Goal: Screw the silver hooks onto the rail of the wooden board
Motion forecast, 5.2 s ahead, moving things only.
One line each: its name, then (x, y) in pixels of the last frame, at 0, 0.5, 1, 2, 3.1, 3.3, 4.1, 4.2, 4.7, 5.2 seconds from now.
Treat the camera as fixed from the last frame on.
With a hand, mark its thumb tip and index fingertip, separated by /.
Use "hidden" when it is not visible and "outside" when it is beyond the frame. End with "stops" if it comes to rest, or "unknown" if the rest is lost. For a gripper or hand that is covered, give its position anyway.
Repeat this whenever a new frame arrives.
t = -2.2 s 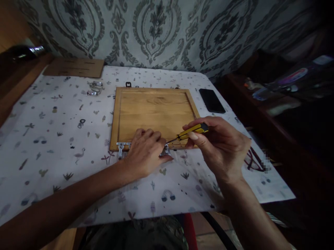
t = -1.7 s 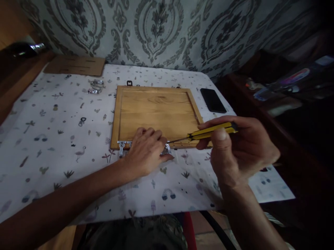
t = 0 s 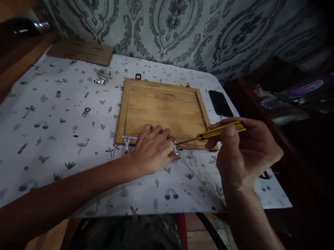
yellow and black screwdriver: (210, 135) (209, 133) (209, 134) (207, 139) (207, 140) (206, 139) (203, 137) (203, 137) (217, 131) hidden
left hand: (177, 157)/(167, 146) (176, 157)/(167, 147) (177, 156)/(168, 147) (177, 157)/(167, 146) (178, 156)/(168, 146) (177, 156)/(167, 145) (176, 157)/(168, 143) (174, 153)/(169, 139) (230, 135)/(230, 140) (246, 128)/(241, 141)
right hand: (221, 124)/(221, 123) (221, 121)/(221, 122) (221, 124)/(220, 123) (209, 136)/(218, 138) (208, 138)/(217, 134) (213, 141)/(210, 124) (191, 138)/(189, 137) (192, 138)/(189, 136) (196, 140)/(195, 143) (178, 152)/(178, 157)

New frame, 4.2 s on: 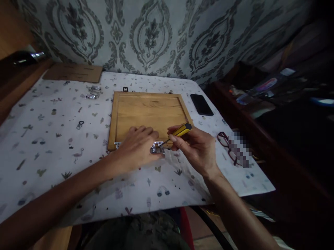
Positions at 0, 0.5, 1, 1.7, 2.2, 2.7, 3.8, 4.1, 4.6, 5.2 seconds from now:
yellow and black screwdriver: (176, 135) (185, 128) hidden hidden hidden (180, 122) (180, 126) (181, 128) hidden hidden
left hand: (160, 152)/(155, 141) (191, 130)/(193, 134) (198, 123)/(200, 133) (214, 118)/(203, 128) (234, 126)/(206, 137) (205, 109)/(190, 128) (222, 128)/(190, 138) (213, 136)/(193, 137) (184, 134)/(181, 138) (182, 128)/(175, 136)
right hand: (167, 136)/(167, 135) (171, 137)/(174, 141) (163, 151)/(165, 156) (161, 153)/(163, 157) (161, 153)/(164, 158) (163, 154)/(163, 157) (165, 149)/(166, 149) (168, 141)/(167, 147) (166, 148)/(169, 154) (163, 155)/(165, 159)

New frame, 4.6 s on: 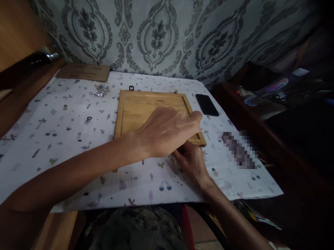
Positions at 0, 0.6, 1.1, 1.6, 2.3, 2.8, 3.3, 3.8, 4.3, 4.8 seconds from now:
left hand: (188, 130)/(185, 133) (186, 124)/(179, 131) (183, 126)/(183, 131) (195, 114)/(189, 124) (228, 114)/(210, 127) (239, 107)/(206, 125) (216, 101)/(197, 124) (228, 100)/(197, 131) (235, 105)/(198, 132) (237, 107)/(198, 131)
right hand: (170, 144)/(173, 151) (167, 152)/(168, 156) (166, 151)/(165, 151) (166, 151)/(165, 151) (166, 151)/(163, 151) (165, 151)/(163, 150) (165, 151)/(163, 151) stops

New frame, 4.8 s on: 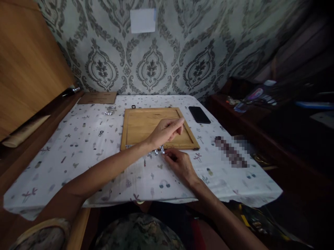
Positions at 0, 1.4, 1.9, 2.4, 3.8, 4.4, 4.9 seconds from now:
left hand: (189, 116)/(179, 133) (157, 157)/(156, 149) stops
right hand: (163, 155)/(163, 156) (168, 128)/(170, 127) (172, 129)/(171, 126) (178, 121)/(175, 119) (173, 123)/(172, 122) (172, 124)/(171, 124) (166, 128)/(173, 128)

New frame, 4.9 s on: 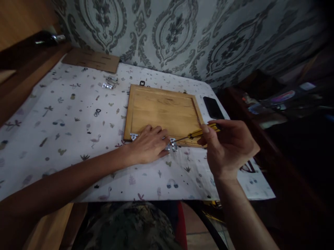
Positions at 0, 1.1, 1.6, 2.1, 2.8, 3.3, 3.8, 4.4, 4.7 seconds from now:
yellow and black screwdriver: (196, 134) (201, 130) (193, 147) (199, 137) stops
left hand: (168, 152)/(165, 143) (168, 152)/(166, 141) (144, 115)/(144, 115) unknown
right hand: (199, 124)/(206, 125) (211, 116)/(218, 123) (206, 118)/(190, 123) (201, 112)/(193, 116) (206, 113)/(196, 117) (206, 114)/(194, 118) (205, 113)/(196, 118) (204, 112)/(195, 118) (207, 113)/(196, 117)

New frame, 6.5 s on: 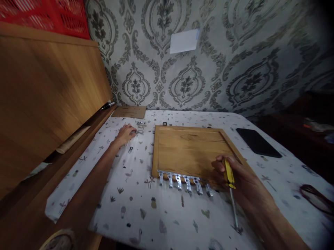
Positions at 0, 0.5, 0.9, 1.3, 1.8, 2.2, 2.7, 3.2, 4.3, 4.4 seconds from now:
yellow and black screwdriver: (231, 187) (155, 139) (150, 131) (149, 130) (148, 131) (148, 131) (160, 139) (173, 153) (258, 227) (266, 231)
silver metal hook: (139, 132) (139, 132) (139, 132) (139, 132) (139, 132) (139, 131) (141, 131) (155, 134) (234, 190) (240, 192)
left hand: (136, 133)/(135, 130) (135, 134)/(136, 132) (136, 134)/(136, 132) (138, 132)/(136, 131) (138, 131)/(136, 131) (133, 132)/(136, 131) (134, 128)/(137, 127) (156, 129)/(155, 133) (185, 160)/(187, 163) (187, 163)/(191, 166)
right hand: (224, 156)/(218, 160) (149, 138)/(149, 136) (141, 132)/(144, 130) (141, 131)/(143, 130) (140, 133)/(143, 130) (140, 132)/(143, 130) (144, 127)/(146, 126) (156, 139)/(159, 141) (230, 192)/(235, 199) (234, 195)/(239, 202)

